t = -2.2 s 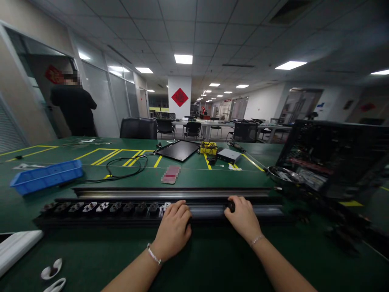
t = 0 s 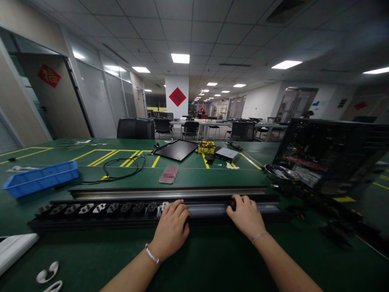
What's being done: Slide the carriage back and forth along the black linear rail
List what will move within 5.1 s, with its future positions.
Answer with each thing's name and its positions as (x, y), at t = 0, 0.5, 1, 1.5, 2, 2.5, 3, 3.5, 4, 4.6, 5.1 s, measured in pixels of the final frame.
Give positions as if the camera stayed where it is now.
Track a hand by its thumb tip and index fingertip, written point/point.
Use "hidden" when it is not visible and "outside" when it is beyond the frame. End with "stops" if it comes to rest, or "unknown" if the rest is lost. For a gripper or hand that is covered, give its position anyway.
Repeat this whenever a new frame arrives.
black plastic carriage block: (234, 204) (235, 204) (236, 204) (237, 204) (238, 204) (241, 205) stops
right hand: (231, 206)/(232, 200) (233, 206)/(232, 197) (234, 206)/(232, 196) (236, 206)/(233, 197) (238, 206)/(234, 197) (237, 205)/(241, 203) (238, 205)/(241, 204) (239, 205)/(241, 203) (241, 205)/(240, 199) (242, 205)/(240, 198) (246, 204)/(240, 198)

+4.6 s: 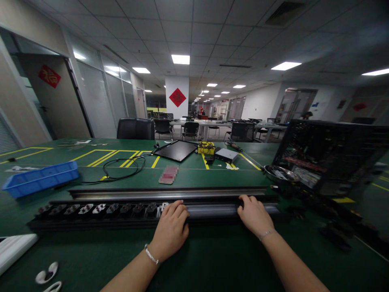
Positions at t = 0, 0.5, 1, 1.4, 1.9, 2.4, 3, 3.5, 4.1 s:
black plastic carriage block: (243, 204) (243, 204) (245, 204) (248, 204) (249, 203) (249, 203) (250, 203) (255, 204) (256, 204)
right hand: (241, 206)/(239, 199) (245, 205)/(240, 199) (244, 205)/(242, 200) (244, 204)/(246, 200) (246, 204)/(247, 199) (248, 205)/(247, 199) (251, 204)/(246, 198) (249, 204)/(254, 199) (252, 204)/(254, 200)

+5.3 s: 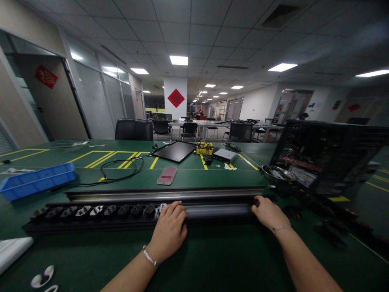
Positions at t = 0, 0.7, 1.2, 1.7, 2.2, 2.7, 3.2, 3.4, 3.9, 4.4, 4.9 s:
black plastic carriage block: (257, 203) (258, 203) (262, 203) (263, 203) (263, 203) (265, 202) (266, 202) (266, 202) (267, 203) stops
right hand: (254, 204)/(253, 199) (257, 204)/(254, 199) (256, 203)/(259, 198) (257, 204)/(258, 199) (259, 204)/(260, 198) (261, 204)/(261, 197) (262, 203)/(262, 197) (262, 203)/(261, 197) (262, 204)/(264, 198) stops

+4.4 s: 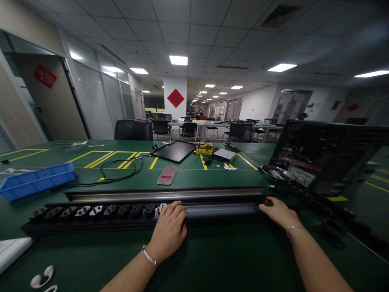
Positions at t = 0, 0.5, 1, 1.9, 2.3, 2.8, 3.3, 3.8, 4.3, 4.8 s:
black plastic carriage block: (269, 203) (269, 202) (270, 202) (272, 202) (273, 202) (274, 203) (275, 202) (277, 202) (279, 202) (280, 202)
right hand: (261, 203)/(266, 199) (264, 203)/(266, 200) (265, 204)/(266, 199) (267, 202)/(269, 198) (267, 203)/(269, 198) (268, 203)/(269, 198) (270, 203)/(272, 198) (270, 202)/(275, 197) (274, 202)/(276, 198) (274, 202)/(278, 200)

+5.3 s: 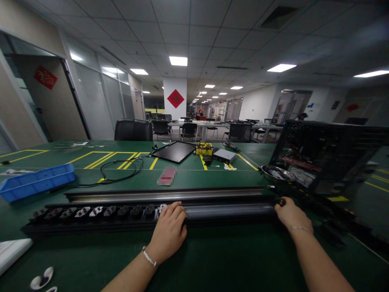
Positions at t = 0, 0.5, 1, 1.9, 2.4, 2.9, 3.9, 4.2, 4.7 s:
black plastic carriage block: (283, 203) (285, 203) (289, 204) (297, 202) hidden hidden hidden hidden hidden
left hand: (183, 224)/(189, 219) (183, 224)/(189, 219) (182, 224)/(189, 219) (183, 224)/(189, 220) (182, 224)/(190, 215) (172, 220)/(184, 201) (175, 212)/(180, 201) stops
right hand: (277, 203)/(282, 200) (279, 202)/(284, 201) (283, 202)/(288, 202) (290, 199)/(302, 198) (257, 195)/(258, 185) (181, 221)/(176, 212) (179, 211)/(174, 207) (180, 211)/(176, 207) (181, 210)/(178, 207)

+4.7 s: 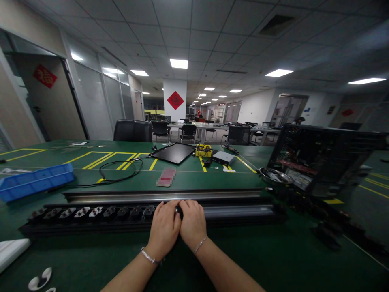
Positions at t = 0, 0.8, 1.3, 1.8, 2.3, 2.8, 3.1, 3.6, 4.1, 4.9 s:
black plastic carriage block: (179, 210) (183, 210) (185, 209) (187, 209) (190, 208) (193, 208) (194, 208) (196, 208) (197, 208) (199, 208)
left hand: (176, 214)/(181, 202) (177, 214)/(183, 204) (178, 216)/(185, 207) (179, 216)/(185, 211) (178, 217)/(181, 222) stops
right hand: (181, 211)/(177, 208) (181, 211)/(181, 207) (183, 209)/(184, 208) (185, 210)/(186, 207) (188, 210)/(192, 206) (191, 210)/(194, 207) (192, 210)/(195, 207) (195, 210)/(195, 206) (196, 210)/(195, 206) (199, 209)/(198, 204)

